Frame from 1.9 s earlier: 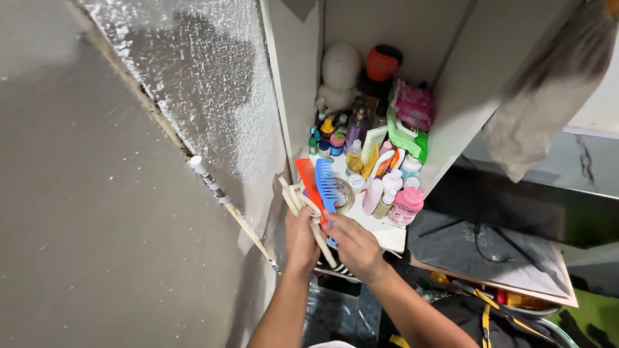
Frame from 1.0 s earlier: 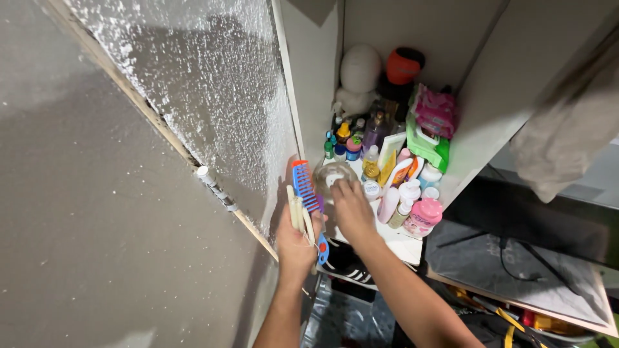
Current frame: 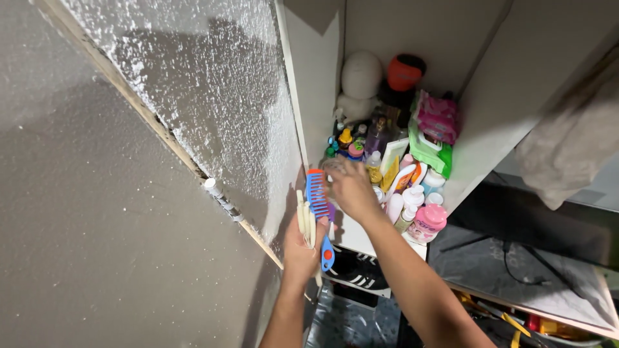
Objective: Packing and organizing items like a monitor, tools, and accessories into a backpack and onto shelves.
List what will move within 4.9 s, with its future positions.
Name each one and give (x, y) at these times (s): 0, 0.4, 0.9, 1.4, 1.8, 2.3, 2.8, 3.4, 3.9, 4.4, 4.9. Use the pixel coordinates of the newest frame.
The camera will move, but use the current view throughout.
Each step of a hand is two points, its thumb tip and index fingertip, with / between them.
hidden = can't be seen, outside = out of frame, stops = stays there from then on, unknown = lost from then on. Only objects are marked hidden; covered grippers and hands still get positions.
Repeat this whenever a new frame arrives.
blue wide-tooth comb: (320, 218) (332, 213) (336, 211) (326, 218) (334, 218) (324, 215) (332, 218) (344, 222) stops
orange comb: (318, 210) (334, 203) (332, 203) (326, 207) (327, 208) (329, 210) (321, 206) (329, 206) stops
bundle of cream glue sticks: (307, 222) (310, 221) (310, 212) (296, 228) (300, 227) (314, 226) (294, 234) (296, 208) (314, 211) stops
small purple comb: (331, 212) hidden hidden hidden (325, 216) (319, 226) (312, 236) (328, 174) (321, 174) stops
left hand: (324, 220)/(320, 214) (329, 217)/(328, 211) (314, 218)/(312, 216) (306, 225)/(310, 230) (310, 227)/(313, 230) (323, 230)/(313, 221) (307, 234)/(305, 227) (305, 205)/(307, 205) (317, 203)/(327, 214) (326, 191)/(328, 202) (318, 196)/(331, 202)
right hand: (335, 181)/(328, 168) (334, 200)/(327, 196) (338, 216)/(341, 196) (326, 226)/(325, 210) (330, 221)/(332, 211) (325, 222)/(326, 201) (328, 217)/(322, 206) (339, 166)/(342, 152) (331, 200)/(325, 192) (329, 188)/(329, 167) (384, 209)/(351, 212)

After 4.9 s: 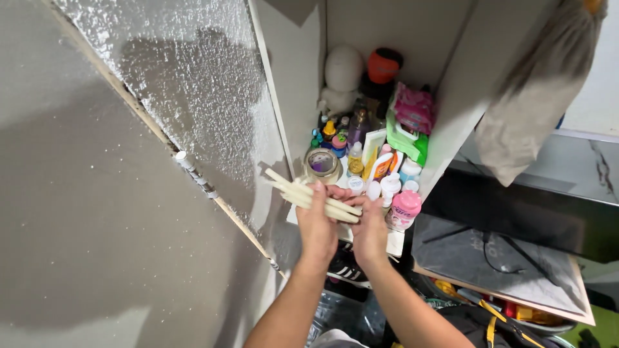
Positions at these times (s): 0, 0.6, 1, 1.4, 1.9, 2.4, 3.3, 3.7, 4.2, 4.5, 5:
bundle of cream glue sticks: (315, 199) (317, 202) (324, 205) (333, 214) (321, 178) (336, 150) (363, 109) (423, 55) (420, 83) hidden hidden
left hand: (319, 185)/(331, 192) (307, 181)/(314, 190) (322, 184)/(333, 192) (323, 190)/(339, 197) (336, 172)/(337, 173) (327, 132)/(327, 129) (361, 102)/(363, 95) (428, 41)/(424, 40) (439, 55)/(433, 49) (445, 59)/(451, 39) (454, 45)/(463, 23)
right hand: (382, 200)/(350, 202) (376, 206)/(373, 201) (416, 160)/(416, 158) (313, 164)/(319, 160) (381, 172)/(351, 166) (375, 169)/(371, 160) (389, 129)/(391, 120) (406, 138)/(420, 120) (403, 159)/(396, 145) (410, 167)/(399, 154) (410, 166)/(400, 155)

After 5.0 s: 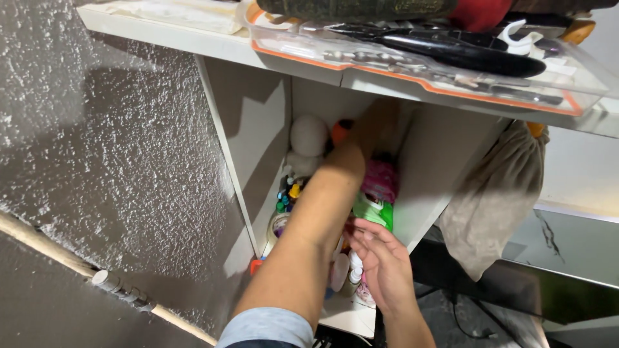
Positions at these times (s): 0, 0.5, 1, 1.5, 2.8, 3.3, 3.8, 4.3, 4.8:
bundle of cream glue sticks: hidden hidden hidden hidden hidden hidden (407, 123) (409, 173) (394, 161)
pink wipes pack: (380, 181) (380, 181) (380, 181) (380, 181) (380, 181) (380, 181) (380, 181) (380, 181) (392, 187)
left hand: (401, 111)/(406, 94) (407, 108)/(410, 92) (405, 112)/(404, 94) (405, 110)/(400, 94) (390, 126)/(389, 124) (398, 112)/(394, 105) (404, 129)/(405, 118) (400, 163)/(408, 161) (387, 158)/(374, 149)
right hand: (369, 234)/(359, 222) (361, 233)/(352, 220) (360, 235)/(351, 224) (360, 235)/(349, 224) (352, 240)/(342, 230) (352, 239)/(344, 230) (352, 236)/(342, 226) (351, 235)/(337, 226) (353, 230)/(342, 220)

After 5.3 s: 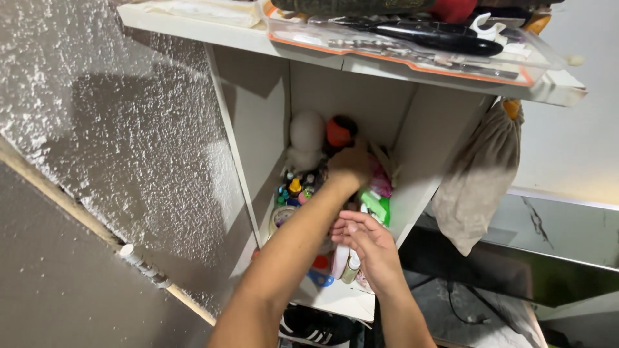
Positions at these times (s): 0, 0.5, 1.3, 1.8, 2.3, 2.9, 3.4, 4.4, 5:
blue wide-tooth comb: (317, 277) (317, 277) (317, 277) (317, 277) (317, 277) (317, 277) (317, 277) (294, 209) (285, 206)
orange comb: (318, 263) (318, 263) (318, 263) (318, 263) (318, 263) (318, 263) (318, 263) (292, 215) (280, 206)
pink wipes pack: (380, 181) (385, 136) (375, 175) (365, 162) (365, 162) (366, 148) (366, 134) (366, 134) hidden
green wipes pack: (375, 205) (376, 166) (369, 172) (365, 186) (365, 186) (364, 180) (366, 159) stops
left hand: (364, 163)/(360, 148) (378, 120)/(369, 104) (380, 186)/(380, 171) (352, 175)/(349, 147) (345, 169)/(347, 155) (371, 144)/(372, 136) (298, 174)/(315, 170) (236, 347)/(251, 334) outside/(374, 347)
right hand: (352, 227)/(340, 215) (347, 229)/(334, 219) (344, 233)/(331, 227) (346, 234)/(334, 226) (343, 230)/(330, 222) (346, 238)/(335, 227) (387, 227)/(372, 230) (311, 221)/(314, 214) outside

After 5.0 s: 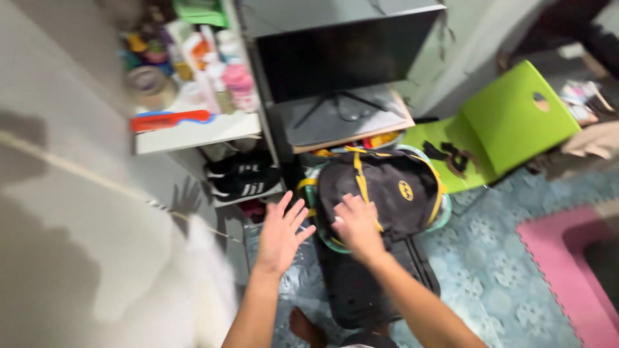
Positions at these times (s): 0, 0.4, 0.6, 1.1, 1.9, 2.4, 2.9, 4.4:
black and yellow Batman backpack: (377, 196) (384, 198) (387, 196) (398, 185) (377, 188) (401, 229) (410, 251) outside
teal plastic basket: (433, 217) (433, 217) (433, 217) (433, 217) (400, 181) (422, 216) (431, 242) outside
left hand: (266, 205)/(293, 193) (363, 195)/(353, 175) (359, 186)/(354, 175) (366, 172)/(356, 175) (311, 195)/(307, 211) (335, 237)/(333, 251) (342, 259)/(342, 273) outside
right hand: (337, 224)/(338, 209) (372, 164)/(372, 160) (355, 170)/(362, 165) (383, 186)/(380, 184) (421, 167)/(437, 160) (454, 204)/(462, 207) (458, 218)/(465, 224) outside

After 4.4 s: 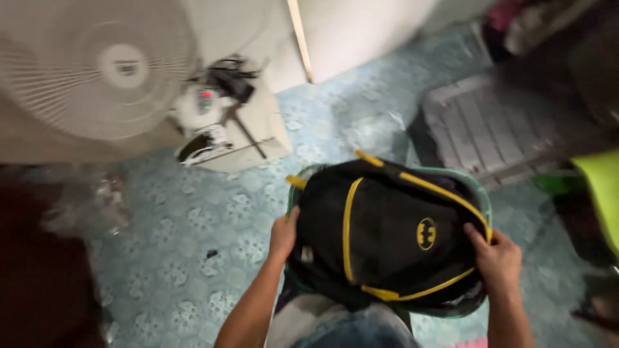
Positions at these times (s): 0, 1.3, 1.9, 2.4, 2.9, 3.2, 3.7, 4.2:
black and yellow Batman backpack: (382, 237) (214, 232) (185, 214) (195, 175) hidden hidden hidden hidden
teal plastic basket: (389, 242) (214, 229) (191, 214) (191, 214) hidden hidden hidden hidden
claw hammer with black handle: (245, 131) (245, 131) (243, 136) (281, 207) (389, 138) (434, 79) (536, 22) outside
left hand: (296, 209)/(295, 226) (151, 253)/(169, 262) (211, 235)/(191, 223) (284, 183)/(280, 199) (418, 85)/(427, 103) (468, 23)/(467, 31) outside outside
right hand: (470, 225)/(479, 236) (263, 197)/(274, 198) (247, 152)/(258, 150) (287, 239)/(296, 231) (383, 167)/(388, 161) (428, 98)/(437, 100) (499, 58)/(499, 59) outside

